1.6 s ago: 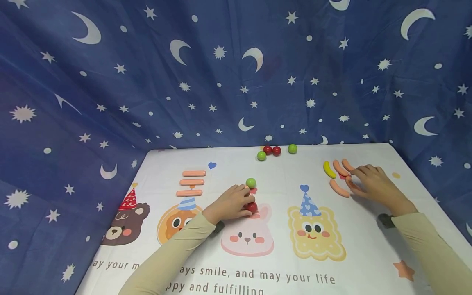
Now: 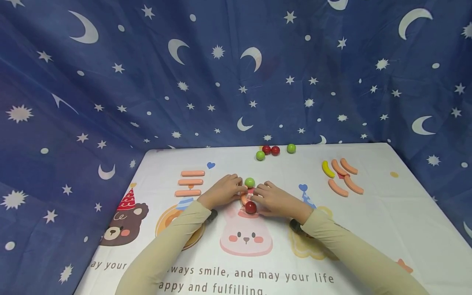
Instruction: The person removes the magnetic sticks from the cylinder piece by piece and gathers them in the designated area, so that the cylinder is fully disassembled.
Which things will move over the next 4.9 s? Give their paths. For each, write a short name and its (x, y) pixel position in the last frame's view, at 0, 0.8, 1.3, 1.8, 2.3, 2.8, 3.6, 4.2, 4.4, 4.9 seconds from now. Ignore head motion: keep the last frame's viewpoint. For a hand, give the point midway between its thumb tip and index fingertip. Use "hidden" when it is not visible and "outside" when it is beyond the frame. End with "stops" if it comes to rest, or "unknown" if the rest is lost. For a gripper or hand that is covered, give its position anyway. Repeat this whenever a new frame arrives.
red ball: (251, 208) (259, 206) (259, 206) (261, 206) (270, 204) (273, 195) (252, 169) (247, 150) stops
green ball: (250, 183) hidden hidden hidden hidden hidden hidden (237, 191) stops
right hand: (254, 207) (257, 205) (257, 202) (259, 204) (268, 203) (273, 196) (259, 174) (257, 192) (253, 199) (251, 205)

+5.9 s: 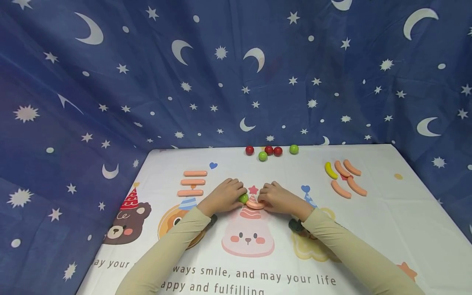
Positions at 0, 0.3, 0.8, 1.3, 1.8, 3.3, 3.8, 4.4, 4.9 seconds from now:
curved pink stick: (254, 206) (255, 205) (255, 206) (255, 206) (256, 205) (268, 198) (289, 187) (322, 176) (352, 177)
right hand: (260, 206) (260, 204) (261, 206) (261, 206) (262, 205) (274, 198) (297, 190) (330, 180) (355, 180)

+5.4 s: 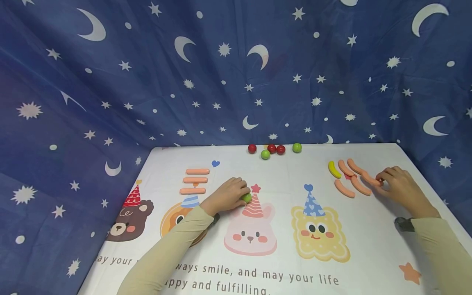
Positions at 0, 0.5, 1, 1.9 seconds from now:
right hand: (376, 184) (378, 189) (379, 192) (366, 181)

